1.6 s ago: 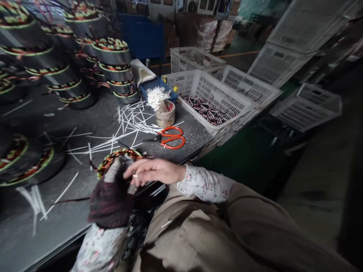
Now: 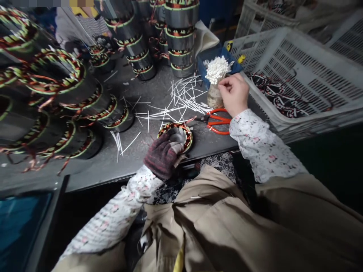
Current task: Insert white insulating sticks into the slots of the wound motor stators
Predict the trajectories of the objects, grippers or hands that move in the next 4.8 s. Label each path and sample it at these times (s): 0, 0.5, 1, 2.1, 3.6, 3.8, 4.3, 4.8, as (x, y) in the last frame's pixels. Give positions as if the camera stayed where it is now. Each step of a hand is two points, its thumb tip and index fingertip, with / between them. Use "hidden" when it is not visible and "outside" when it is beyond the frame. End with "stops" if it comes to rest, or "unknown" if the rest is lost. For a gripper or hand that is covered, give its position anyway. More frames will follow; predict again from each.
thin white plastic stick: (189, 120) (184, 117) (182, 119) (178, 120) hidden hidden hidden hidden
thin white plastic stick: hidden (226, 83) (199, 153) (187, 149) (205, 133) (198, 123) hidden hidden
thin white plastic stick: hidden hidden hidden hidden hidden hidden (222, 85) (199, 160)
left hand: (183, 154)/(184, 146) (186, 151)/(185, 146) (188, 150)/(180, 132) (184, 146)/(185, 142) (178, 152)/(180, 147) (179, 150)/(182, 147) (189, 153)/(183, 152) (188, 154)/(184, 142)
right hand: (217, 84)/(218, 86) (222, 84)/(220, 84) (214, 168)/(212, 172) (190, 149)/(190, 155) (194, 152)/(188, 149) (204, 126)/(204, 128) (218, 89)/(218, 91) (212, 171)/(209, 177)

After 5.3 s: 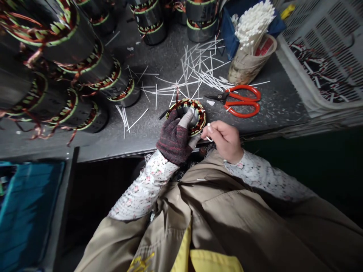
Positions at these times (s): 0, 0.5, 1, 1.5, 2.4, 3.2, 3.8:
red-handled scissors: (237, 100) (237, 100) (237, 100) (237, 100) (237, 100) (234, 101) (218, 123)
thin white plastic stick: (209, 138) (222, 157) (219, 146) (204, 132) (212, 130) (214, 112) hidden
left hand: (201, 136)/(198, 113) (205, 138)/(196, 114) (202, 136)/(200, 113) (198, 130)/(200, 126) (199, 131)/(200, 123) (206, 139)/(198, 121) (196, 144)/(184, 133)
right hand: (210, 128)/(206, 140) (203, 141)/(209, 146) (206, 132)/(210, 133) (210, 127)/(205, 132) (212, 130)/(216, 142) (235, 109)/(230, 105) (212, 117)/(208, 104)

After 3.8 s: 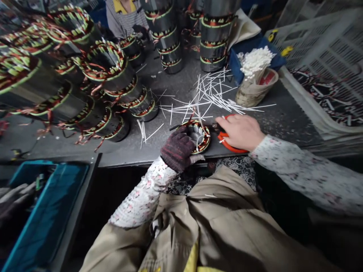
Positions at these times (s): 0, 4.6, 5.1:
red-handled scissors: (227, 139) (257, 122) (257, 122)
right hand: (221, 134)/(217, 122) (254, 111)/(253, 111) (260, 72)/(262, 76)

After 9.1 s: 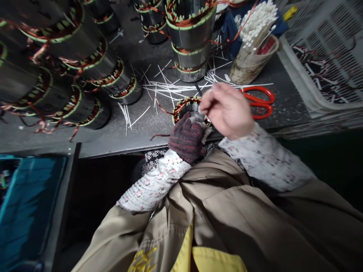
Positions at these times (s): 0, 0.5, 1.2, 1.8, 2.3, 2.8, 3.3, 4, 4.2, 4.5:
thin white plastic stick: (204, 113) (229, 104) (213, 91) (221, 77) (222, 76) (219, 78) (225, 76) (225, 74) (226, 72) (207, 68)
thin white plastic stick: hidden hidden (260, 54) (217, 136) (203, 126) (199, 128) (214, 122) (232, 102) (233, 103) (230, 90)
left hand: (208, 129)/(204, 127) (183, 131)/(189, 124) (199, 131)/(197, 126) (199, 129)/(198, 121) (197, 123)/(200, 120) (197, 126)/(201, 121) (204, 128)/(198, 127) (190, 128)/(194, 125) (194, 135)/(194, 130) (203, 132)/(196, 130)
right hand: (219, 84)/(215, 108) (194, 131)/(196, 130) (249, 61)/(250, 62) (230, 152)/(228, 155) (207, 125)/(206, 133) (204, 128)/(212, 140) (227, 106)/(230, 125) (227, 109)/(225, 112) (254, 64)/(258, 69) (243, 53)/(247, 52)

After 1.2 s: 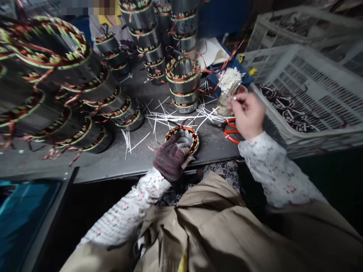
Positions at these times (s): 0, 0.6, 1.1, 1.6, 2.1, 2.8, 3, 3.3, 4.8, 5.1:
thin white plastic stick: (201, 123) (206, 114) (207, 114) (205, 115) (209, 113) (209, 112) (210, 110) (196, 107) (191, 105) (190, 105)
thin white plastic stick: (234, 98) (208, 160) (195, 152) (191, 154) (202, 150) (217, 132) (218, 132) (214, 123) (212, 117) (211, 116)
left hand: (192, 155)/(190, 151) (192, 154)/(191, 147) (190, 149)/(192, 146) (190, 151)/(194, 147) (196, 153)/(192, 152) (184, 153)/(188, 150) (188, 159)/(188, 155) (196, 157)/(190, 155) (198, 157)/(193, 142) (198, 152)/(191, 147)
right hand: (227, 102)/(228, 103) (220, 175)/(218, 178) (198, 152)/(198, 158) (195, 154)/(203, 165) (210, 139)/(216, 153) (214, 138)/(213, 139) (231, 104)/(235, 107) (223, 95)/(225, 95) (223, 176)/(212, 172) (208, 182)/(204, 175)

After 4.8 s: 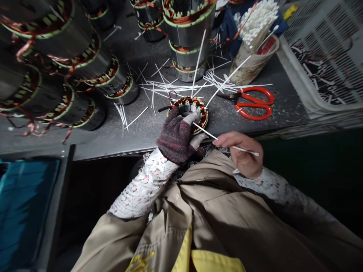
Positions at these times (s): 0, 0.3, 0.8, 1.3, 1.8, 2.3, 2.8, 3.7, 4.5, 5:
thin white plastic stick: (199, 63) (198, 63) (197, 64) (198, 64) (197, 63) (193, 62) stops
thin white plastic stick: (227, 81) (226, 80) (227, 80) (228, 80) (227, 80) (224, 78) (224, 79) (220, 78) (223, 79) (222, 80)
thin white plastic stick: (224, 143) (218, 149) (216, 146) (222, 150) (224, 150) (222, 149) (220, 148) (210, 141) (204, 131) (206, 135)
left hand: (204, 135)/(199, 116) (204, 128)/(196, 123) (204, 131)/(198, 115) (200, 132)/(199, 108) (202, 133)/(199, 109) (200, 131)/(199, 109) (202, 132)/(198, 108) (195, 126)/(194, 106) (199, 130)/(204, 123) (201, 131)/(194, 130)
right hand: (235, 156)/(219, 151) (216, 161)/(210, 153) (200, 138)/(201, 137) (205, 135)/(211, 147) (209, 138)/(215, 149) (204, 132)/(208, 140) (199, 132)/(207, 142) (197, 129)/(206, 128) (200, 129)/(208, 135) (225, 134)/(222, 147)

